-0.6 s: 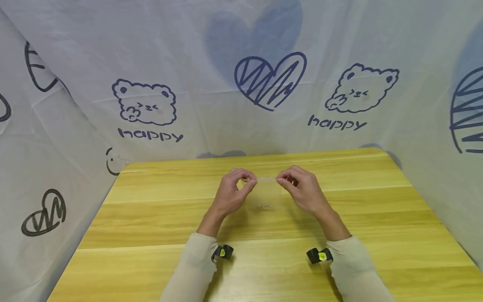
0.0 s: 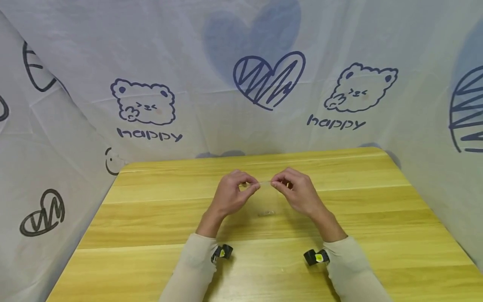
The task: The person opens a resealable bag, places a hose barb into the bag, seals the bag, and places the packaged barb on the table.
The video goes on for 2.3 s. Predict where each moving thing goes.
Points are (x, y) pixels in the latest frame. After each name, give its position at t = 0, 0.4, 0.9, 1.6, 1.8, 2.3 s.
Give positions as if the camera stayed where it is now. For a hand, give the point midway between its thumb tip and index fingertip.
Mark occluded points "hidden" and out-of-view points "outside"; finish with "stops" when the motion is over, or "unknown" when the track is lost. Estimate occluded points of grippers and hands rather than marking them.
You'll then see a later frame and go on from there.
left hand: (256, 184) (259, 183) (261, 185) (245, 181) stops

